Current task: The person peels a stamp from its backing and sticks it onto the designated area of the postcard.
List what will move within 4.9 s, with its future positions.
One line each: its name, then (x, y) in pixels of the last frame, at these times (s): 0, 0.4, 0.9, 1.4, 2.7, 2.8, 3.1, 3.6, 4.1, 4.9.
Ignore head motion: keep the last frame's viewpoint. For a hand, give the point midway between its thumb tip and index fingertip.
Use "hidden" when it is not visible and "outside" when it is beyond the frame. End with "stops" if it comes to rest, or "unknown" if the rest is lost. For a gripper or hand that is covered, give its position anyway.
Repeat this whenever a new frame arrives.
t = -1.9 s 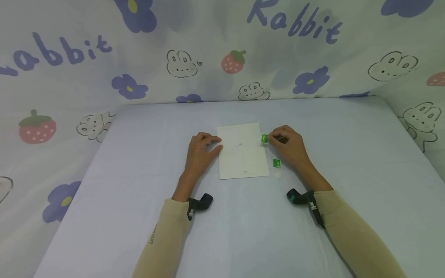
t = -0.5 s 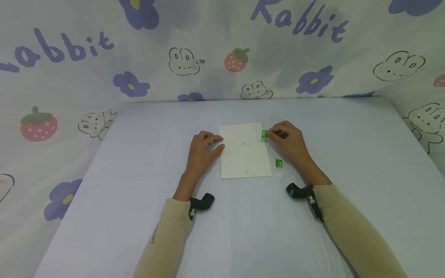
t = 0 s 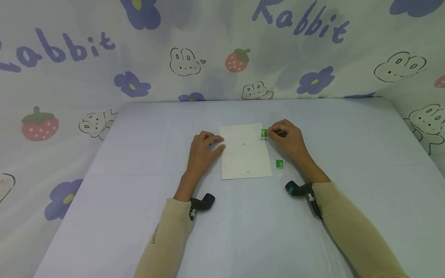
green stamp: (264, 134) (263, 131) (261, 129) stops
right hand: (261, 132) (259, 130) (258, 128) (256, 125) (254, 127) (254, 127) (256, 120) (253, 124) (250, 129) (255, 120)

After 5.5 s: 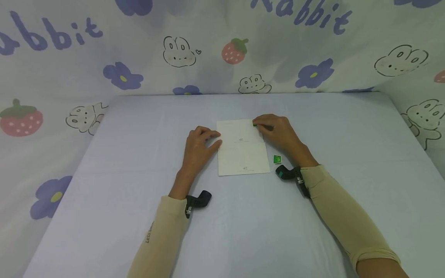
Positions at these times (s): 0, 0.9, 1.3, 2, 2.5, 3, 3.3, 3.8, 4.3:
right hand: (248, 124) (254, 113) (250, 119) (250, 121) (257, 126) (261, 136) (264, 144) (267, 152) (273, 159)

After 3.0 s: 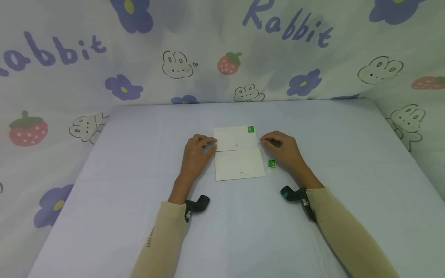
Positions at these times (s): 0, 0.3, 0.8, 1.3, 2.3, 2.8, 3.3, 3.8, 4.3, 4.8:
green stamp: (272, 164) (272, 164) (272, 164) (272, 164) (274, 162) (276, 166) (273, 174) (265, 187) (262, 191) (257, 188)
left hand: (208, 144) (208, 144) (207, 147) (206, 150) (206, 156) (217, 168) (236, 182) (250, 192) (252, 197) (247, 188)
right hand: (255, 141) (258, 148) (261, 156) (267, 162) (270, 164) (273, 169) (269, 178) (262, 191) (259, 196) (257, 199)

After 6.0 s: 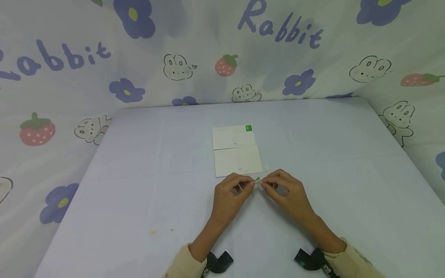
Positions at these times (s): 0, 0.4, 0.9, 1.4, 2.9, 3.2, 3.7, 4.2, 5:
translucent stamp backing: hidden (261, 181) (262, 178) (265, 178) (274, 165) stops
right hand: (255, 187) (257, 186) (260, 183) (263, 181) (275, 169) (272, 170) (265, 177) (258, 184) (257, 183)

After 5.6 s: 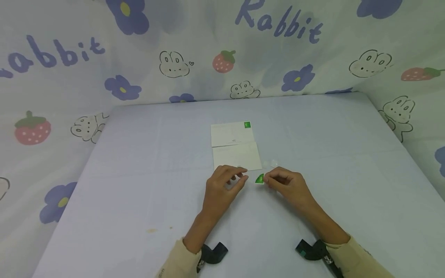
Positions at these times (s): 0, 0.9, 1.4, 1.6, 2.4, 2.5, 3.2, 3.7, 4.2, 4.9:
green stamp: (260, 179) (260, 181) (259, 181) (259, 181) (259, 181) (259, 181) (258, 182) (259, 179) (259, 173) (259, 163)
left hand: (240, 176) (224, 165) (219, 163) (217, 162) (212, 160) (211, 160) (209, 160) (211, 163) stops
right hand: (258, 182) (257, 182) (257, 183) (257, 183) (257, 184) (256, 184) (256, 183) (256, 181) (256, 175) (256, 165)

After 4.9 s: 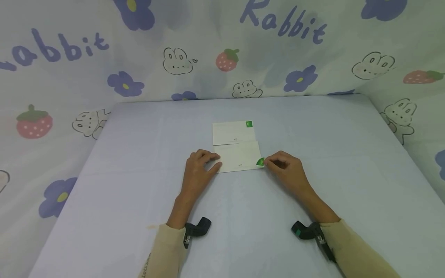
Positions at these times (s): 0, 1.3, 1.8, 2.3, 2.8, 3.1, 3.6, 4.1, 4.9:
green stamp: (261, 162) (259, 151) (258, 148) (256, 146) (255, 147) (255, 147) stops
right hand: (258, 164) (256, 152) (255, 149) (253, 147) (252, 147) (253, 148) (252, 150) (255, 142) (251, 151)

